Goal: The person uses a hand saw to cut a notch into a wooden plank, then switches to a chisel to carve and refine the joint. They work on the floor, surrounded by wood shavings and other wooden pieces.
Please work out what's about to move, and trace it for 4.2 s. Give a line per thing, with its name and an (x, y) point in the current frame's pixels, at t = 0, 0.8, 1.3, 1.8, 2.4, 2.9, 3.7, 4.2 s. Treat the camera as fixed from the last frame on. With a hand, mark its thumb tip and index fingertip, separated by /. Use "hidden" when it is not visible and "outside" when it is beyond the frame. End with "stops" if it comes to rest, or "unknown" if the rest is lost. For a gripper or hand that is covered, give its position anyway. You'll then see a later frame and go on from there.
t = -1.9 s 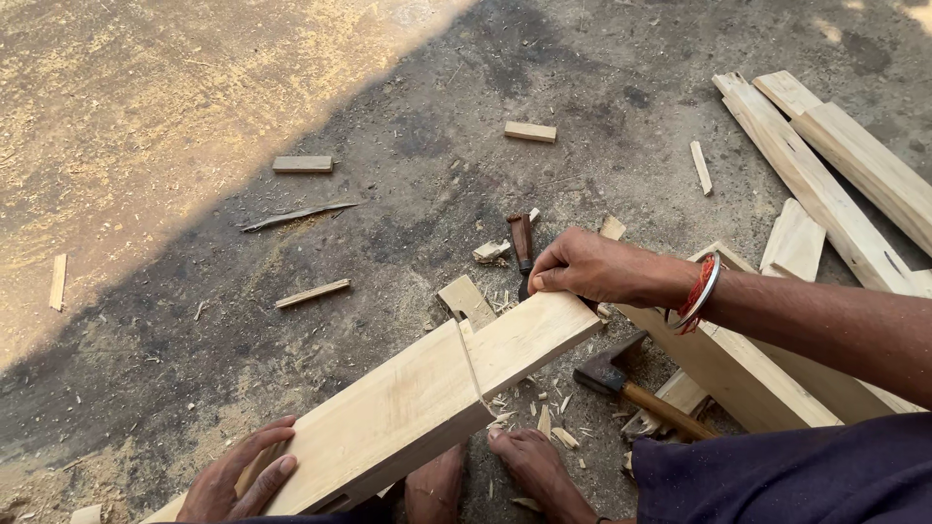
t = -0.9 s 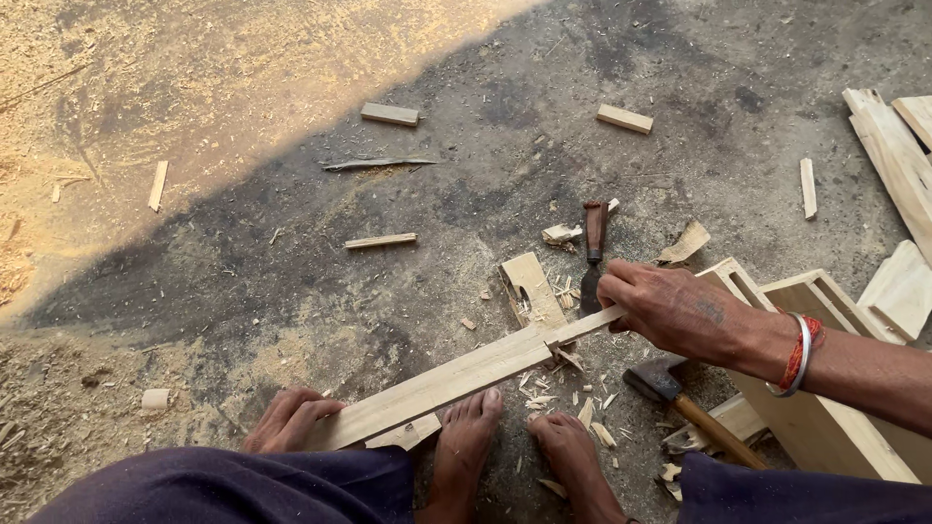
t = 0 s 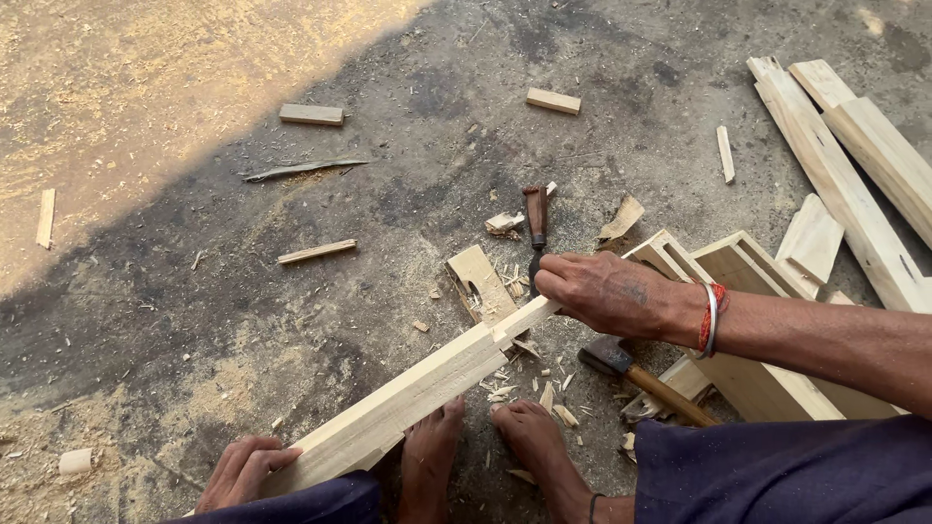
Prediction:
long wooden plank with tenon: (386, 415) (376, 428) (375, 425) (393, 433) (387, 432) (384, 433) (333, 405) (309, 415)
left hand: (318, 474)/(297, 443) (338, 471)/(319, 454) (344, 472)/(323, 452) (342, 467)/(333, 450) (335, 465)/(331, 451) (335, 464)/(328, 454) (317, 439)/(298, 404) (403, 367)/(380, 330)
right hand: (552, 303)/(565, 293) (556, 313)/(571, 302) (564, 308)/(559, 291) (607, 304)/(583, 277) (597, 301)/(580, 279) (594, 319)/(575, 296) (511, 226)/(515, 234) (512, 211)/(547, 197)

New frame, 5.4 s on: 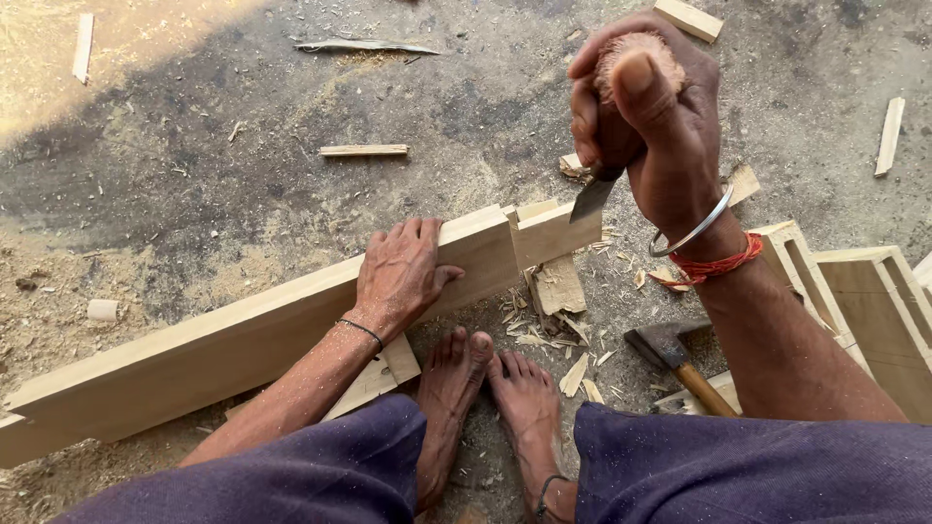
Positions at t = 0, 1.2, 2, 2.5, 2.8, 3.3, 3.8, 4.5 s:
wooden-handled chisel: (615, 146) (488, 174) (481, 178) (509, 164) (493, 171) (531, 155) (502, 185) (537, 152)
left hand: (463, 274)/(436, 224) (483, 270)/(447, 230) (486, 272)/(450, 233) stops
right hand: (634, 94)/(592, 88) (556, 149)/(542, 113) (560, 140)/(539, 136) (541, 129)/(527, 133) (568, 105)/(554, 137) (577, 91)/(566, 133) (564, 121)/(555, 149) (636, 85)/(590, 136)

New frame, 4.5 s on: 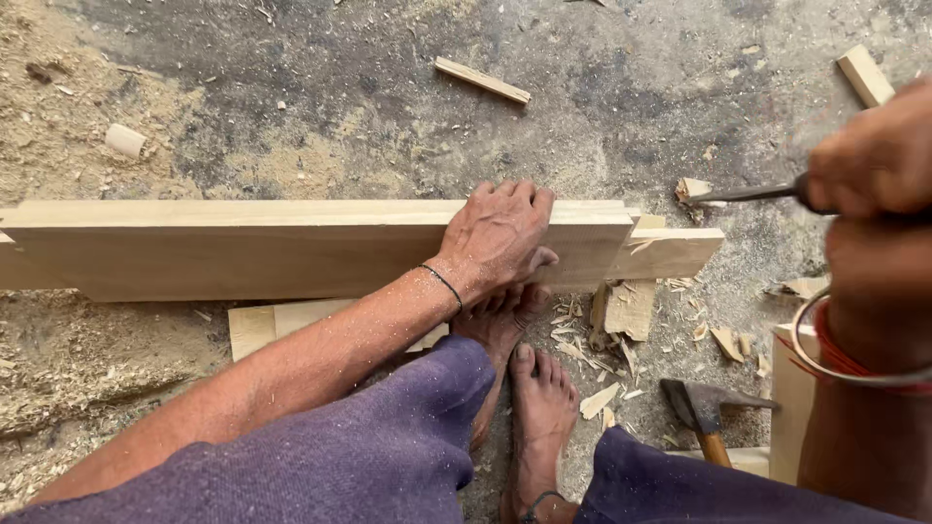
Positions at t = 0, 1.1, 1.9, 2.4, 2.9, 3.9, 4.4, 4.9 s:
wooden-handled chisel: (808, 191) (745, 183) (725, 209) (796, 187) (757, 219) (741, 210) (693, 250) (795, 198)
right hand: outside/(807, 183) (910, 135)/(786, 143) (880, 166)/(787, 159) outside/(825, 160) (865, 198)/(771, 193) (840, 155)/(783, 160) (820, 170)/(740, 192) outside/(828, 175)

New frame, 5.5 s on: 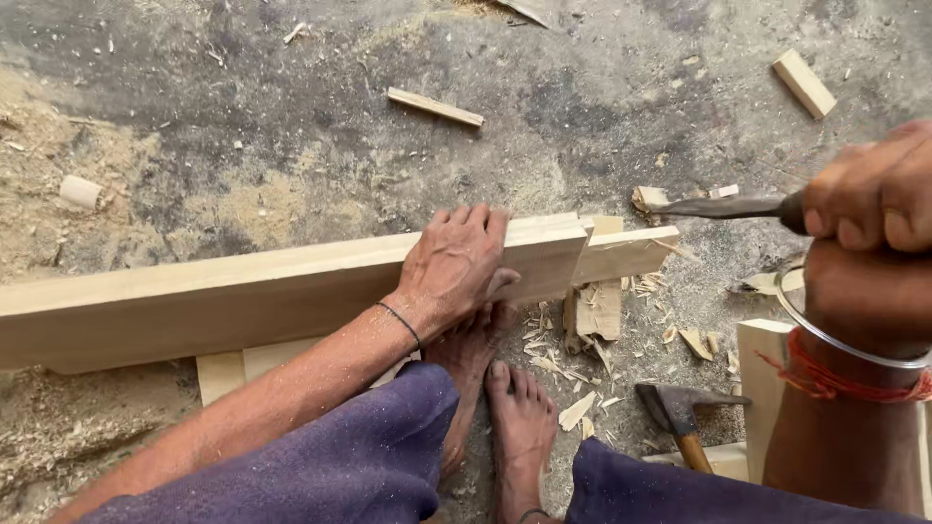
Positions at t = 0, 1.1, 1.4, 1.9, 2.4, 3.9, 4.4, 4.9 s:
wooden-handled chisel: (794, 211) (653, 208) (728, 209) (638, 225) (674, 196) (805, 209) (758, 197) (659, 207)
left hand: (515, 284)/(490, 225) (494, 289)/(467, 229) stops
right hand: (924, 212)/(804, 225) (776, 190)/(697, 182) (814, 175)/(711, 192) (702, 159)/(664, 203) (796, 148)/(713, 180) (858, 204)/(818, 230) (869, 151)/(777, 179) (810, 145)/(736, 165)

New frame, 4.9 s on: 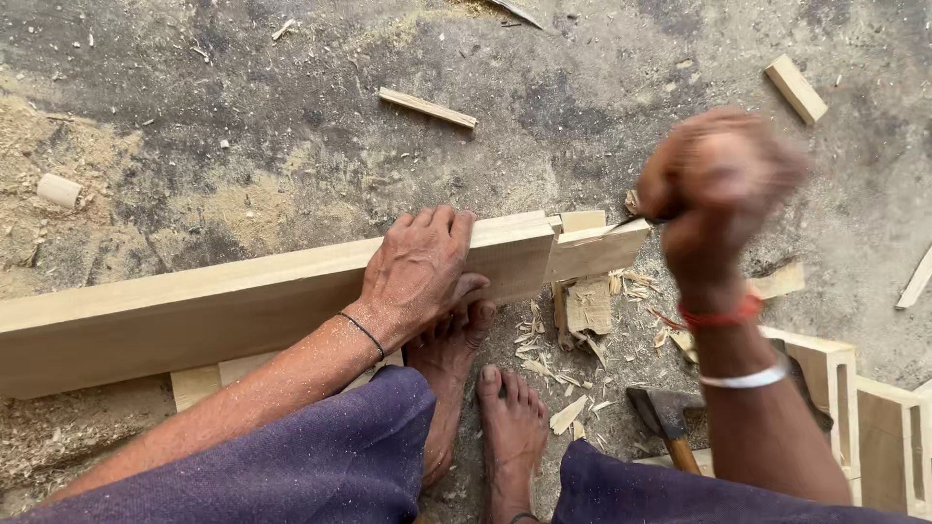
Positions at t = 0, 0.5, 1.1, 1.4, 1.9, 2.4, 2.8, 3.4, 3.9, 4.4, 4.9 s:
long wooden plank with tenon: (274, 303) (270, 307) (272, 310) (272, 307) (268, 311) stops
wooden-handled chisel: (652, 208) (676, 192) (790, 192) (679, 221) (751, 227) (711, 204) (680, 214) (631, 211) (638, 199) (637, 226) (695, 188)
left hand: (487, 289)/(458, 226) (487, 291)/(463, 227) (486, 288)/(461, 227) (488, 289)/(462, 232) (466, 291)/(439, 227) stops
right hand: (804, 146)/(730, 167) (803, 130)/(726, 149) (889, 160)/(780, 173) (771, 175)/(716, 181) (877, 213)/(777, 210) (811, 173)/(715, 183) (783, 194)/(705, 177) (708, 184)/(655, 174) (758, 163)/(685, 156) (723, 178)/(666, 171) (818, 144)/(732, 162)

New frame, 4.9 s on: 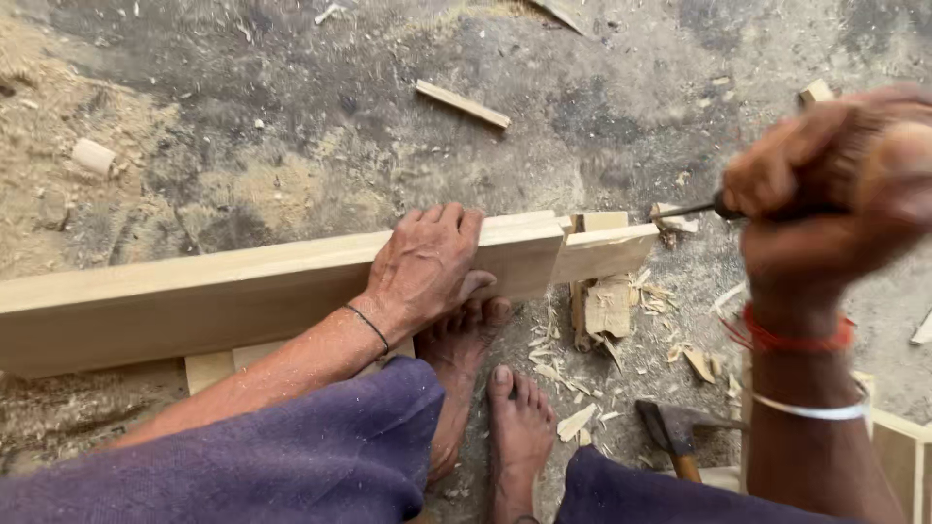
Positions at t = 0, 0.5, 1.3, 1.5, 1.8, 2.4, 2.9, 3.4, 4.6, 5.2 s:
wooden-handled chisel: (735, 202) (782, 203) (768, 198) (774, 202) (838, 201) (728, 207) (693, 218) (746, 203) (727, 206) (816, 208)
right hand: (869, 168)/(776, 179) (905, 138)/(809, 176) outside/(790, 179) (925, 171)/(783, 169) outside/(806, 188) (853, 177)/(753, 174) (842, 188)/(768, 173) (893, 198)/(780, 185) (864, 167)/(769, 180) (904, 188)/(803, 191)

